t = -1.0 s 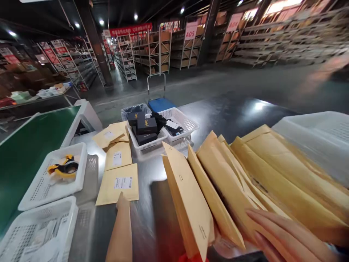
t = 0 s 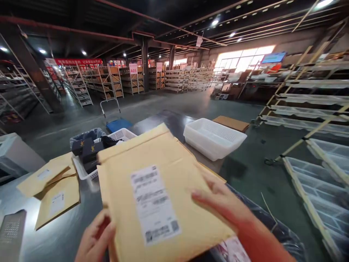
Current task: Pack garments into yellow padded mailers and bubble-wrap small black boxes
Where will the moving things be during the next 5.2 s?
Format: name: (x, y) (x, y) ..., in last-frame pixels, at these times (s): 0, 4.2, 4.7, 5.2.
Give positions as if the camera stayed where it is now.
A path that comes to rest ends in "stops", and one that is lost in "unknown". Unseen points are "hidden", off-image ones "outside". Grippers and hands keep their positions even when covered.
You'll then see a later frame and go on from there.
yellow padded mailer: (58, 201) hidden hidden (93, 219)
yellow padded mailer: (44, 175) hidden outside (230, 164)

